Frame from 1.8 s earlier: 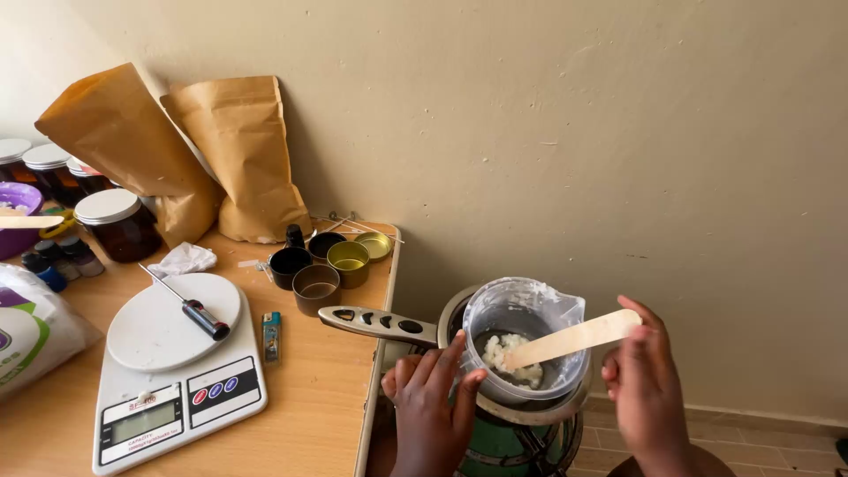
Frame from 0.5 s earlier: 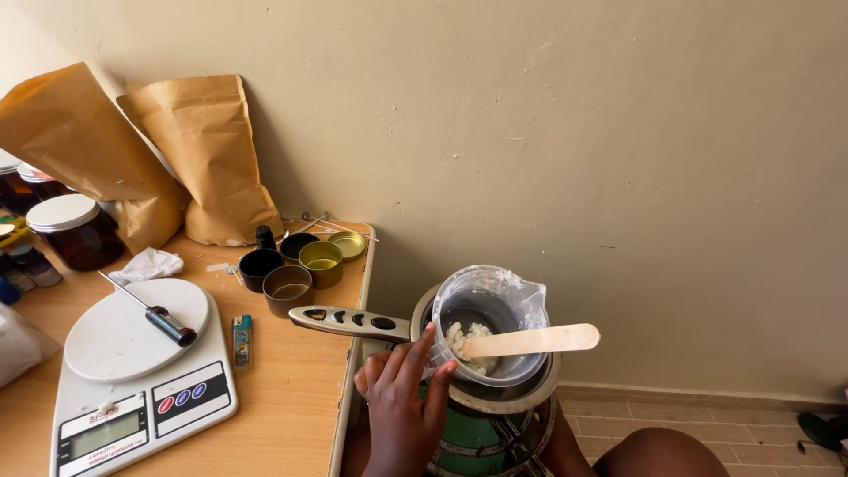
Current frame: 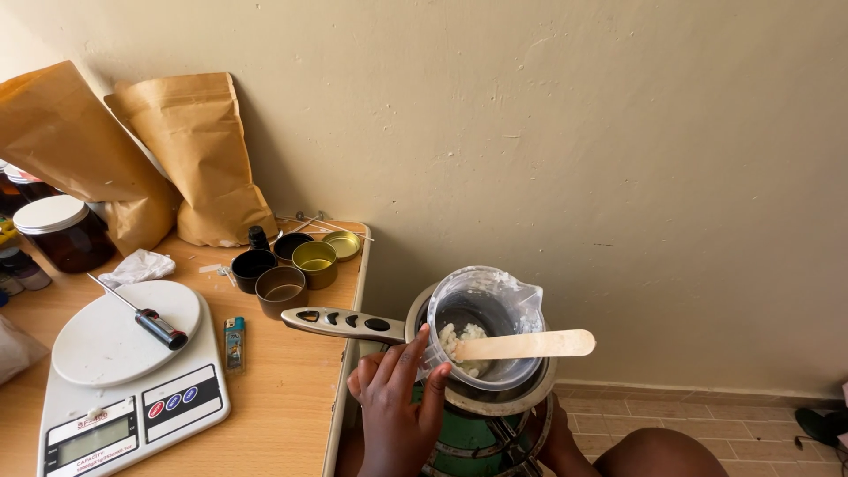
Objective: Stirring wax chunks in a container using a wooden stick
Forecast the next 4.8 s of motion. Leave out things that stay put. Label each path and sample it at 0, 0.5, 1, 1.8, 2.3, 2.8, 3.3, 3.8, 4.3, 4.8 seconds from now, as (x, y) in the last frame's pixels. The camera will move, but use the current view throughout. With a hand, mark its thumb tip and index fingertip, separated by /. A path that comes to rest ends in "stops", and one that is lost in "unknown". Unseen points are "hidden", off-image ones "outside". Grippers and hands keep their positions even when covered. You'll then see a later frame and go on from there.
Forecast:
flat wooden stirring stick: (523, 346) (523, 346) (523, 346) (480, 339) (494, 327) (489, 347) (502, 328) (492, 351) (494, 324) (489, 344)

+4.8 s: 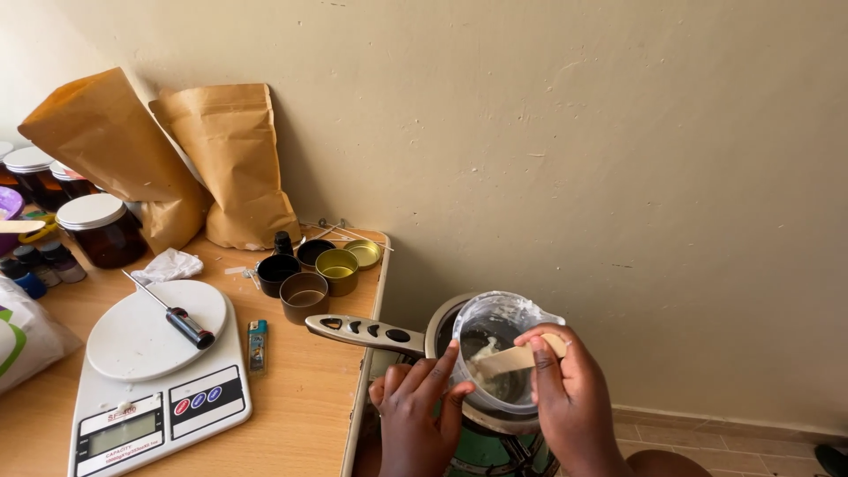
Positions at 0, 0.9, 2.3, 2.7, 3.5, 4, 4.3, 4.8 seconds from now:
flat wooden stirring stick: (517, 358) (524, 353) (505, 378) (507, 386) (529, 366) (518, 379) stops
left hand: (468, 383)/(457, 342) (466, 381)/(456, 339) (466, 384)/(448, 343) (469, 385)/(453, 354) (470, 385)/(454, 363) stops
right hand: (538, 342)/(521, 342) (540, 342)/(524, 342) (517, 375)/(501, 351) (508, 393)/(495, 366) (568, 361)/(545, 348) (547, 372)/(529, 361) (549, 370)/(535, 353) (550, 368)/(537, 354)

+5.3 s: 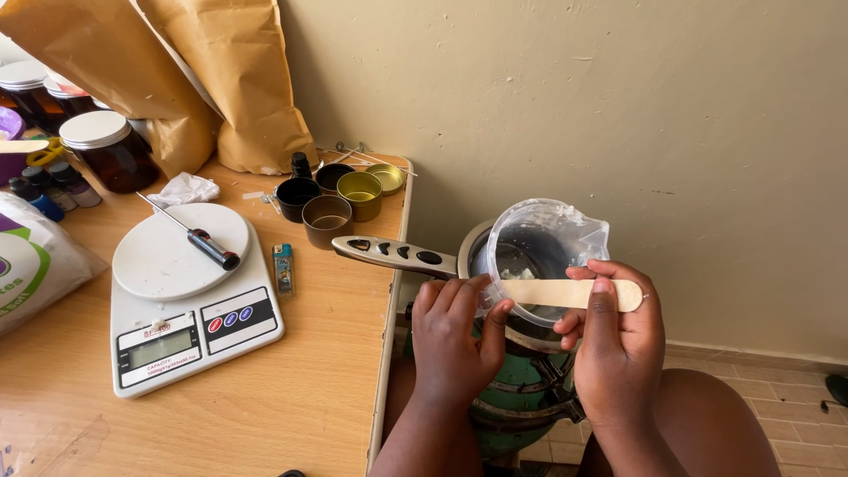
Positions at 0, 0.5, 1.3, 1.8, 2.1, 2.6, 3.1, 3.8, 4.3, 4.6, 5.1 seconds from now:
flat wooden stirring stick: (570, 294) (570, 296) (559, 292) (574, 284) (571, 253) (561, 278) (559, 243) (560, 249) (559, 271) (620, 283) (644, 260)
right hand: (605, 284)/(591, 268) (606, 287)/(592, 271) (584, 281)/(563, 274) (590, 281)/(567, 274) (596, 247)/(570, 244) (579, 254)/(561, 258) (587, 228)/(566, 231) (581, 257)/(554, 241) (585, 253)/(562, 258) (684, 271)/(673, 268) (718, 245)/(694, 243)

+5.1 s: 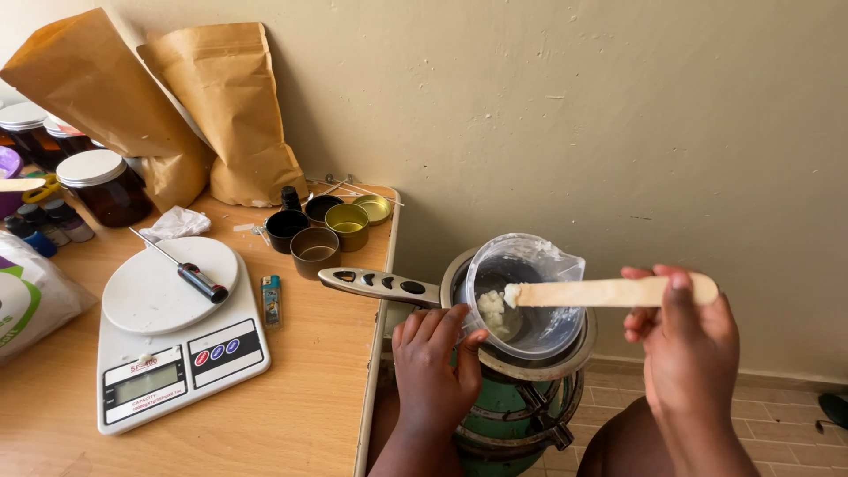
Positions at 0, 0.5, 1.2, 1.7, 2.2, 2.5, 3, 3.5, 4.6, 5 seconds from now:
flat wooden stirring stick: (611, 293) (558, 220) (608, 179) (678, 144) (662, 175) (632, 219) (605, 200) (653, 189) (634, 229) (611, 213)
clear plastic measuring jug: (525, 295) (524, 296) (526, 300) (525, 299) (523, 299) (523, 299) (533, 312) (528, 304) (513, 290) (514, 293)
right hand: (676, 279)/(656, 276) (589, 169)/(580, 181) (648, 119)/(640, 134) (760, 89)/(739, 106) (777, 114)/(753, 122) (690, 155)/(646, 158) (645, 140)/(629, 155) (711, 134)/(695, 151) (692, 197)/(685, 196) (666, 176)/(651, 177)

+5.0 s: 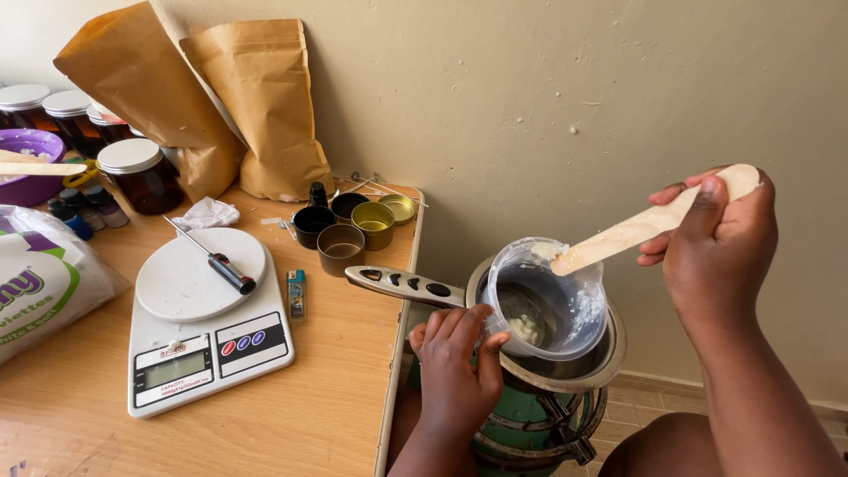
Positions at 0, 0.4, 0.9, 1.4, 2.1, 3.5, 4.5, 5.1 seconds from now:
flat wooden stirring stick: (655, 221) (630, 217) (627, 237) (570, 232) (583, 280) (553, 263) (547, 264) (556, 267)
clear plastic measuring jug: (547, 298) (548, 300) (552, 301) (550, 305) (553, 314) (534, 307) stops
left hand: (499, 331)/(495, 317) (500, 332)/(495, 317) (502, 331)/(495, 314) (499, 329)/(493, 317) (504, 331)/(495, 318) (486, 319)/(481, 306) (472, 319)/(472, 312) (479, 324)/(477, 310)
right hand: (718, 185)/(700, 186) (686, 179)/(665, 186) (664, 195)/(646, 206) (601, 202)/(579, 214) (594, 250)/(576, 244) (554, 237)/(546, 260) (546, 231)/(550, 259) (561, 239)/(573, 267)

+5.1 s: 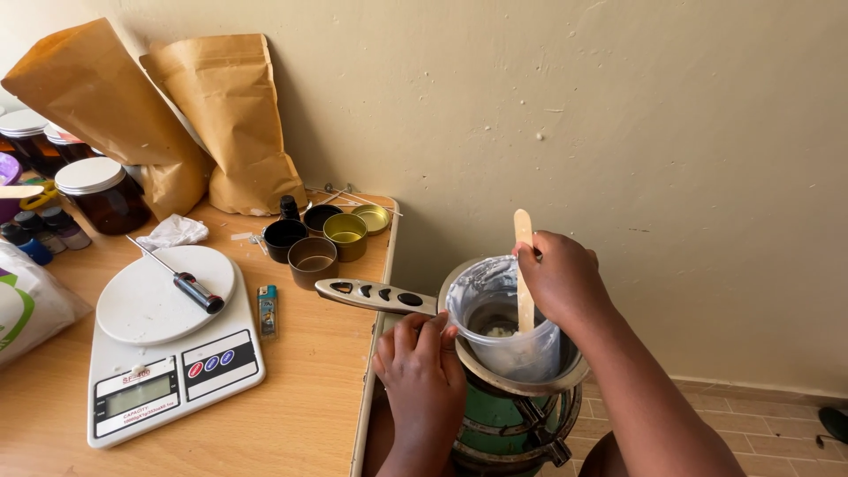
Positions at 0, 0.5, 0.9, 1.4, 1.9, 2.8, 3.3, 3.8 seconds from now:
flat wooden stirring stick: (525, 273) (546, 288) (556, 323) (535, 335) (545, 318) (535, 323) (525, 355) (519, 322)
clear plastic measuring jug: (505, 317) (526, 321) (527, 320) (526, 328) (526, 323) (520, 324) stops
left hand: (450, 333)/(449, 319) (477, 349)/(467, 348) (476, 347)/(467, 353) (468, 346)/(464, 360) (468, 341)/(463, 368) (458, 342)/(455, 369) stops
right hand: (528, 245)/(541, 273) (554, 266)/(539, 262) (564, 319)/(550, 306) (558, 338)/(545, 325) (561, 327)/(544, 318) (550, 335)/(537, 320) (544, 347)/(517, 345) (537, 318)/(517, 317)

